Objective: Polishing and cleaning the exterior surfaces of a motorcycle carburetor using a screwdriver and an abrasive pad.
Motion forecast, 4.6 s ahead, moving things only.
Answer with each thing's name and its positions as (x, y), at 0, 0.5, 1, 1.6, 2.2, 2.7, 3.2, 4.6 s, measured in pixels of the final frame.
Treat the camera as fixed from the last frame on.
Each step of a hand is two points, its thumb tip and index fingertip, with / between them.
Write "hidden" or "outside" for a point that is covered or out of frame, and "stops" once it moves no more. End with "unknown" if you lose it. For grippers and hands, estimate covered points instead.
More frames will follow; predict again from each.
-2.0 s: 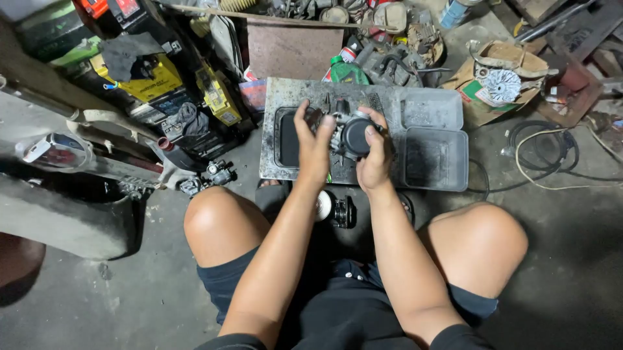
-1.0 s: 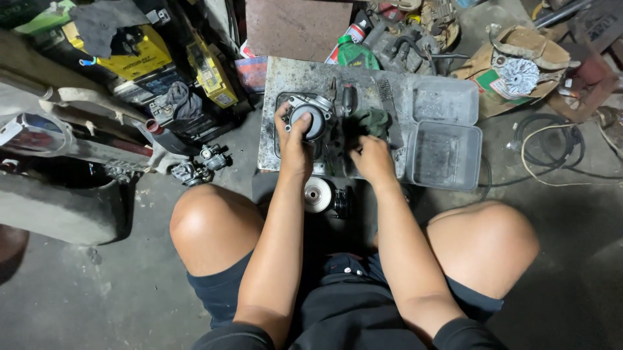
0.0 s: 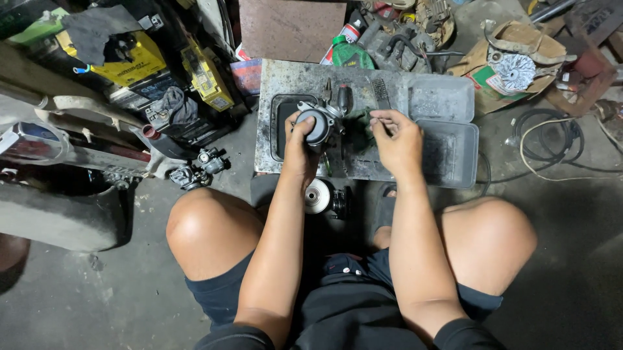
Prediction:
metal carburetor with black round cap: (317, 123) (326, 127) (327, 129) (324, 129) (328, 130) (334, 135) (337, 135) (318, 125)
left hand: (308, 117)/(304, 112) (327, 121)/(311, 113) (330, 125)/(309, 117) (326, 123)/(307, 117) (338, 129)/(315, 117) (351, 144)/(329, 108) (352, 145)/(310, 102) (322, 126)/(301, 106)
right hand: (376, 125)/(372, 117) (357, 125)/(354, 122) (352, 131)/(346, 128) (353, 128)/(348, 122) (351, 132)/(347, 114) (345, 150)/(347, 108) (346, 157)/(347, 115) (335, 151)/(341, 141)

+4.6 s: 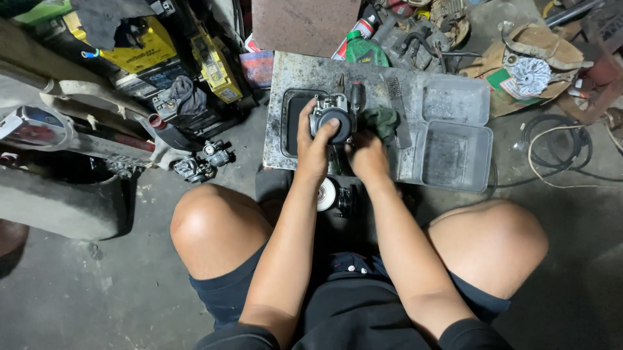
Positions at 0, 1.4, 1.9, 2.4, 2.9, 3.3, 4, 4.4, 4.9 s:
metal carburetor with black round cap: (332, 120) (346, 127) (347, 127) (350, 128) (349, 127) (322, 119) (319, 117) (322, 117) (327, 120)
red and black screwdriver: (357, 99) (357, 99) (357, 99) (357, 99) (357, 99) (357, 99) (357, 99) (354, 98) (421, 89)
left hand: (336, 121)/(315, 99) (371, 139)/(331, 103) (372, 143)/(333, 100) (374, 144)/(334, 101) (367, 135)/(334, 105) (327, 116)/(306, 105) (324, 114)/(303, 104) (326, 113)/(306, 103) (331, 115)/(309, 111)
right hand: (345, 147)/(351, 137) (366, 132)/(362, 127) (368, 134)/(365, 128) (372, 135)/(369, 130) (394, 113)/(385, 106) (365, 139)/(364, 133) (361, 116)/(360, 120) (364, 112)/(361, 115) (419, 91)/(424, 79)

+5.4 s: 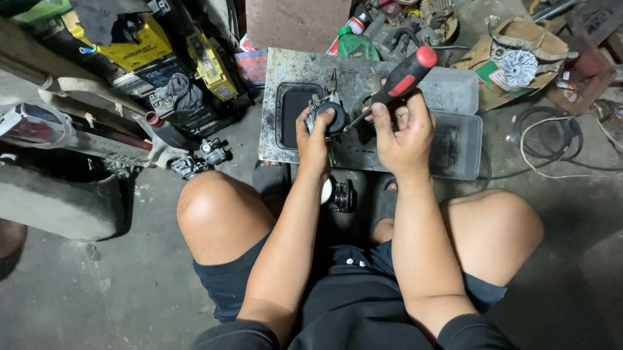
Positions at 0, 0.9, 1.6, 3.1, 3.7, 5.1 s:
metal carburetor with black round cap: (326, 116) (330, 117) (338, 119) (345, 124) (344, 124) (357, 129)
red and black screwdriver: (386, 92) (391, 99) (407, 113) (421, 99) stops
left hand: (329, 111)/(308, 108) (333, 113)/(313, 109) (342, 115)/(320, 108) (352, 120)/(333, 114) (356, 119)/(332, 113) (370, 127)/(344, 113)
right hand: (379, 104)/(386, 84) (387, 113)/(421, 73) (383, 118)/(391, 93) (392, 118)/(398, 88) (384, 117)/(398, 85) (390, 114)/(402, 101)

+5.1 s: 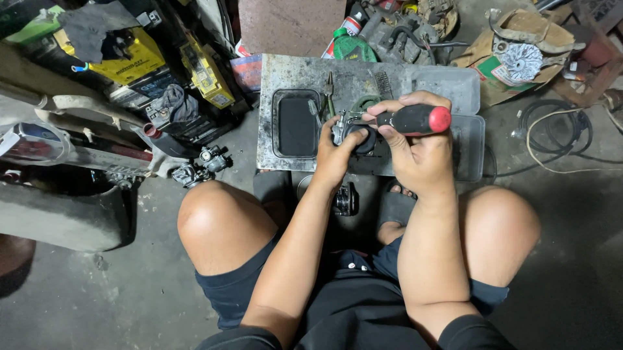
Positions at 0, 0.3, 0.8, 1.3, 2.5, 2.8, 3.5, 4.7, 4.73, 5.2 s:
metal carburetor with black round cap: (354, 132) (355, 133) (357, 134) (358, 137) (366, 144) stops
red and black screwdriver: (401, 120) (401, 118) (400, 117) (406, 126) (401, 132) (416, 138) (412, 133) (425, 134) (424, 133) (412, 126)
left hand: (367, 131)/(341, 116) (370, 133)/(342, 117) (375, 137)/(345, 121) (375, 138)/(346, 123) (380, 148)/(355, 131) (381, 150)/(355, 132) (382, 149)/(355, 131) (375, 149)/(351, 130) stops
right hand: (383, 120)/(396, 106) (377, 120)/(376, 111) (375, 125)/(439, 81) (377, 131)/(439, 101) (403, 147)/(414, 114) (419, 157)/(440, 112) (440, 141)/(417, 101) (441, 164)/(464, 99) (445, 155)/(458, 100) (424, 143)/(429, 113)

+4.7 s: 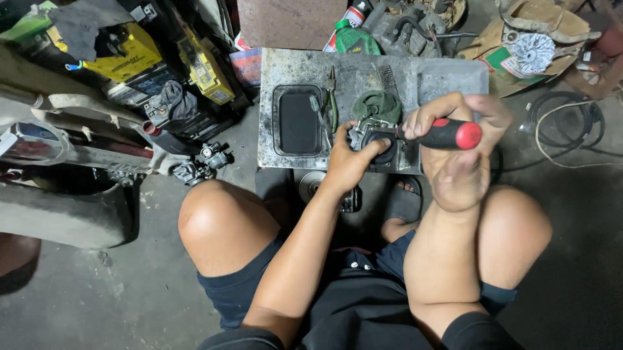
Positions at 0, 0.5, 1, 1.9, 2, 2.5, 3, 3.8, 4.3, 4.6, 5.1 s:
metal carburetor with black round cap: (373, 140) (372, 139) (360, 133) (331, 111) (330, 111) (328, 112) (311, 108) (311, 109) stops
red and black screwdriver: (433, 133) (421, 125) (410, 127) (404, 139) (405, 140) (403, 142) (389, 130) (387, 136) (382, 126) stops
left hand: (382, 145)/(356, 125) (382, 144)/(355, 125) (375, 139)/(342, 120) (356, 126)/(310, 93) (355, 125)/(309, 93) (352, 127)/(307, 90) (339, 123)/(289, 85) (336, 126)/(289, 86) (334, 123)/(283, 90) (337, 125)/(287, 90) (333, 127)/(283, 96)
right hand: (456, 156)/(471, 97) (433, 144)/(439, 110) (419, 140)/(432, 116) (417, 158)/(418, 132) (416, 157)/(415, 131) (418, 151)/(411, 143) (402, 146)/(398, 130) (396, 138)/(392, 146) (394, 139)/(397, 127) (400, 134)/(399, 136) (394, 142)/(394, 126)

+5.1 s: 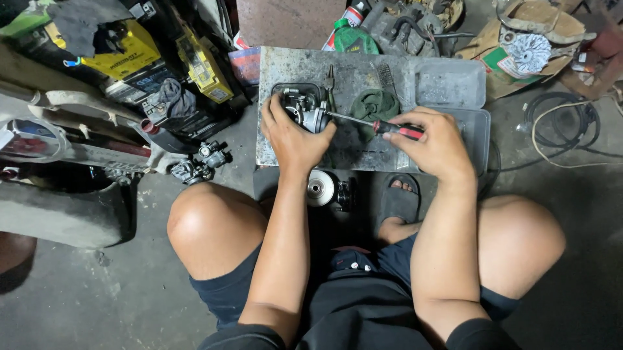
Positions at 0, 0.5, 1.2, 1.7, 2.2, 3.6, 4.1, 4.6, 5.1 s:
right hand: (391, 139)/(391, 124) (395, 157)/(399, 135) (393, 144)/(394, 125) (396, 156)/(397, 130) (398, 140)/(394, 137) (391, 142)/(390, 124) (398, 146)/(399, 129) (395, 140)/(392, 131) (396, 144)/(392, 129)

